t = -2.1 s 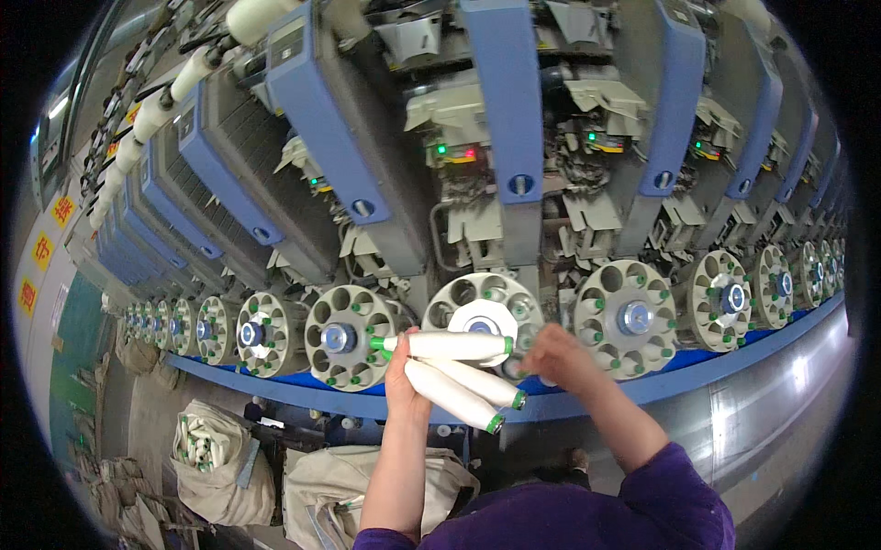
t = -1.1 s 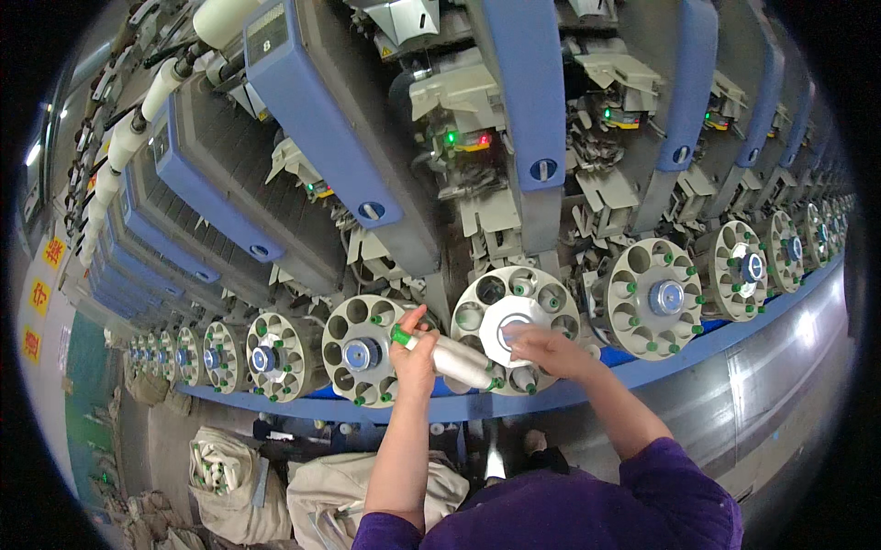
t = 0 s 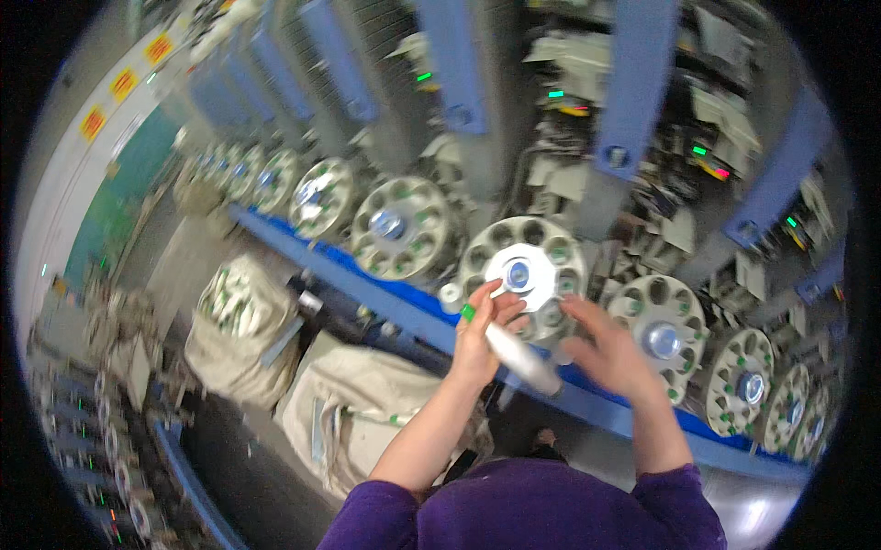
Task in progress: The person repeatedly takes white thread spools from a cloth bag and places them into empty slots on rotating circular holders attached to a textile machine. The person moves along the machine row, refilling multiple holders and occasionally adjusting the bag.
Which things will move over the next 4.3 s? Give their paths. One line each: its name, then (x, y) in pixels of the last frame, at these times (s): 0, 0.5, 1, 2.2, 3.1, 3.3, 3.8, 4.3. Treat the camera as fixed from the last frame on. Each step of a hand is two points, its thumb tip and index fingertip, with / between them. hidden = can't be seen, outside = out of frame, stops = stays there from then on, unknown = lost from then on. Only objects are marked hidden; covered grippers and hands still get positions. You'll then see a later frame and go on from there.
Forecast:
bunch of white thread spools: (515, 353) (357, 468) (385, 425) (424, 271) (441, 268) (421, 265) (502, 223) hidden
left hand: (477, 295)/(490, 281) (340, 426)/(343, 428) (366, 399)/(364, 401) (379, 244)/(393, 244) (431, 243)/(430, 218) (392, 224)/(389, 208) (507, 198)/(516, 202) (477, 284)/(475, 270)
right hand: (574, 342)/(574, 315) (418, 414)/(418, 402) (426, 413)/(433, 391) (580, 285)/(572, 301) (480, 293)/(481, 296) (513, 300)/(506, 313) (558, 294)/(567, 287) (614, 232)/(634, 219)

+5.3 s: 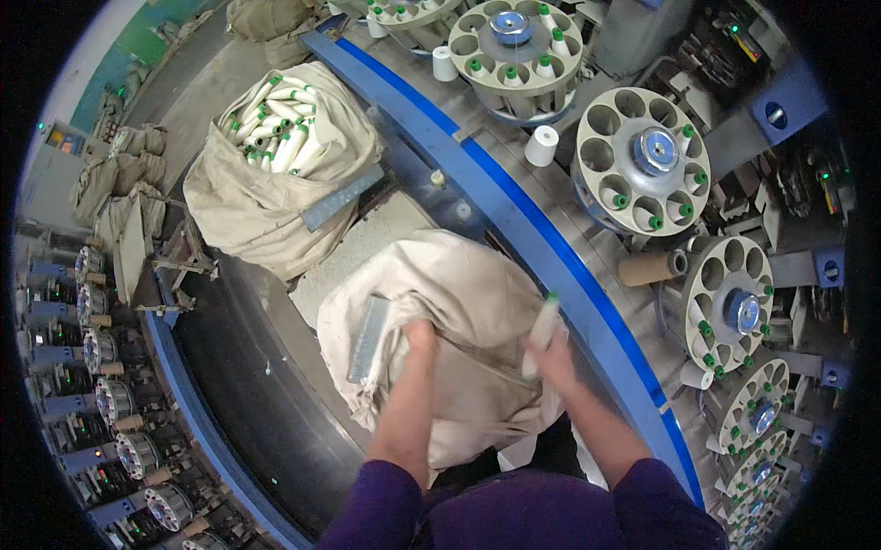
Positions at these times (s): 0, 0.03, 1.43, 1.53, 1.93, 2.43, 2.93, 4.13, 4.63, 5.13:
bunch of white thread spools: (541, 334) (556, 308) (579, 386) (564, 364) (693, 288) (718, 282) (684, 264) (694, 292) (557, 354) (386, 300)
slack beige cloth bag: (440, 344) (442, 343) (354, 191) stops
left hand: (423, 306)/(418, 299) (418, 296)/(414, 290) (509, 336)/(504, 323) (571, 319)/(572, 320) (677, 225)/(682, 235) (708, 226)/(710, 236) (661, 187)/(675, 204) (704, 289)/(722, 275) (592, 309)/(589, 318) (385, 254)/(380, 256)
right hand: (524, 343)/(537, 323) (535, 327)/(548, 307) (587, 390)/(566, 392) (603, 367)/(583, 368) (739, 377)/(734, 390) (708, 318)/(704, 310) (746, 297)/(723, 292) (767, 375)/(754, 390) (751, 318)/(749, 330) (487, 275)/(486, 273)

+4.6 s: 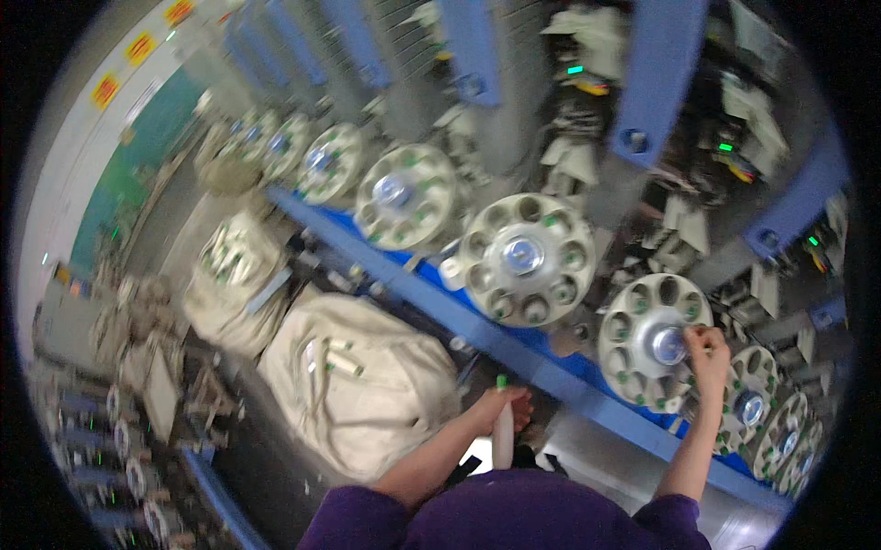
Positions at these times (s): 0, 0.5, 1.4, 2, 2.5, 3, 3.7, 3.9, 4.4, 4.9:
bunch of white thread spools: (502, 429) (371, 412) hidden hidden hidden hidden hidden hidden hidden hidden
bunch of white thread spools: hidden hidden (359, 391) (328, 404) (374, 325) (438, 261) (474, 237) (473, 235) (418, 242) (448, 265)
left hand: (523, 385)/(526, 392) (361, 376)/(358, 377) (356, 380)/(356, 375) (312, 384)/(322, 384) (341, 292)/(354, 290) (389, 225)/(409, 224) (472, 236)/(477, 211) (470, 246)/(488, 212) (398, 193)/(404, 174) (415, 199)/(428, 197)
right hand: (687, 338)/(691, 347) (426, 383)/(429, 380) (390, 371)/(394, 369) (369, 367)/(365, 350) (432, 364)/(419, 379) (483, 311)/(482, 300) (611, 305)/(605, 309) (581, 349)/(578, 348) (459, 300)/(466, 306) (513, 288)/(504, 297)

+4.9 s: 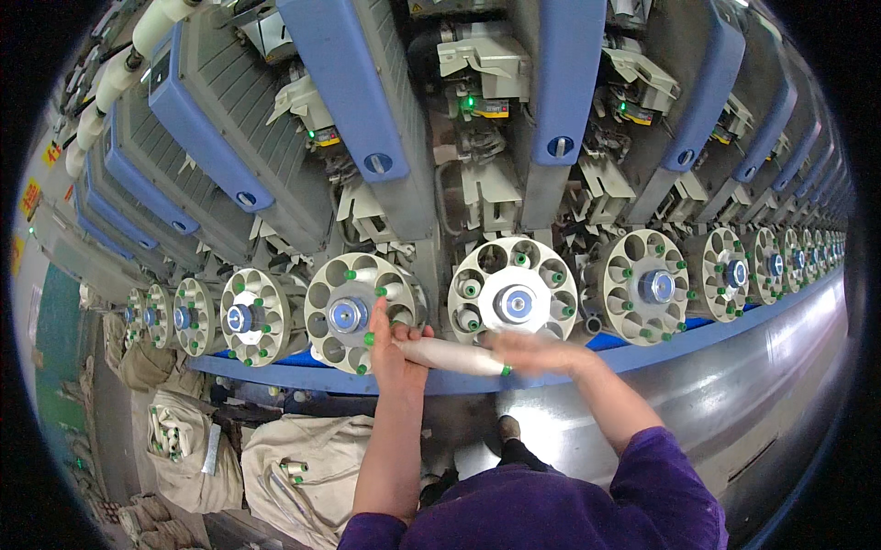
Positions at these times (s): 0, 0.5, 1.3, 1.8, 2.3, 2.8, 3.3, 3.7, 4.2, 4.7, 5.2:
bunch of white thread spools: (446, 356) (436, 331) (460, 295) (462, 310) hidden hidden hidden hidden hidden hidden hidden
bunch of white thread spools: hidden hidden hidden hidden hidden hidden hidden (310, 497) (325, 487) (347, 486) (301, 467)
slack beige cloth bag: (324, 478) (324, 478) (324, 478) (324, 478) (324, 478) (322, 483) (286, 518) (305, 501) (324, 486) stops
left hand: (375, 315)/(382, 305) (445, 316)/(443, 310) (446, 305)/(437, 306) (462, 344)/(451, 348) (396, 374)/(368, 369) (337, 535)/(324, 542) (244, 544)/(239, 530) (267, 529)/(260, 527) (312, 495)/(312, 499) (333, 482)/(329, 487) (268, 460)/(278, 449)
right hand: (522, 339)/(514, 350) (487, 312)/(495, 298) (534, 283)/(529, 271) (466, 312)/(478, 327) (528, 299)/(537, 296) (406, 493)/(397, 481) outside (335, 479)/(330, 473) (326, 466)/(318, 459) (355, 480)/(355, 464) (307, 451)/(321, 439)

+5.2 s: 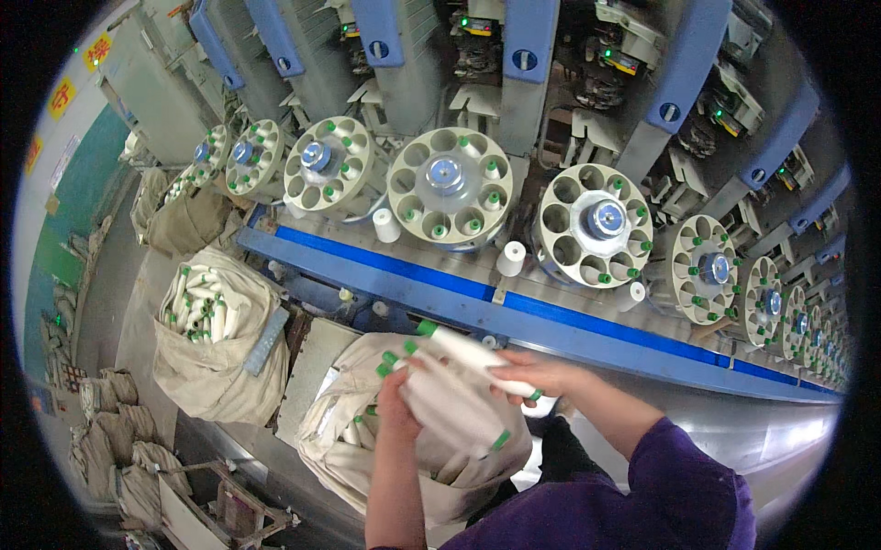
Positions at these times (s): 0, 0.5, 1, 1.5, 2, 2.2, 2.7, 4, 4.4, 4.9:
bunch of white thread spools: (454, 389) (521, 281) (554, 242) (532, 211) (503, 246) (501, 264) (532, 269) (716, 323) (778, 333) (801, 343)
left hand: (401, 374)/(416, 361) (470, 243)/(465, 226) (518, 205)/(505, 193) (530, 185)/(515, 173) (480, 205)/(471, 169) (468, 230)/(451, 195) (495, 240)/(487, 212) (710, 266)/(701, 253) (776, 286)/(770, 281) (804, 294)/(803, 301)
right hand: (496, 366)/(486, 357) (619, 296)/(607, 306) (598, 272)/(583, 259) (660, 232)/(657, 244) (555, 259)/(546, 270) (597, 248)/(587, 259) (611, 266)/(587, 262) (773, 349)/(770, 354) (784, 346)/(783, 341) (793, 359)/(788, 364)

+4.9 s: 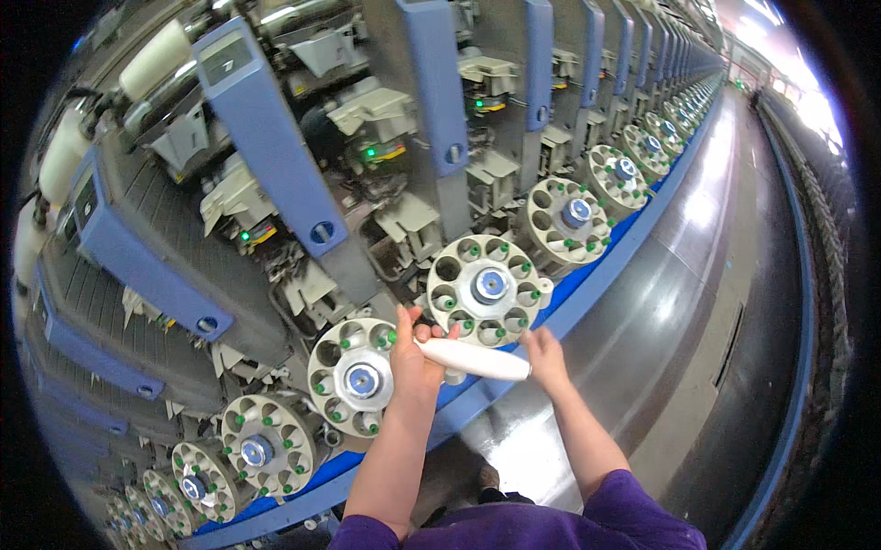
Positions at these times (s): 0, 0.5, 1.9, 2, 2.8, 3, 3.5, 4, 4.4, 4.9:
bunch of white thread spools: (469, 357) (536, 226) hidden hidden hidden hidden hidden hidden hidden hidden
left hand: (398, 311)/(415, 311) (537, 213)/(534, 210) (439, 495)/(436, 483) (431, 505)/(428, 493) outside outside outside unknown
right hand: (523, 334)/(524, 343) (575, 286)/(574, 297) (576, 353)/(584, 342) (563, 373)/(569, 362) outside outside outside outside outside outside

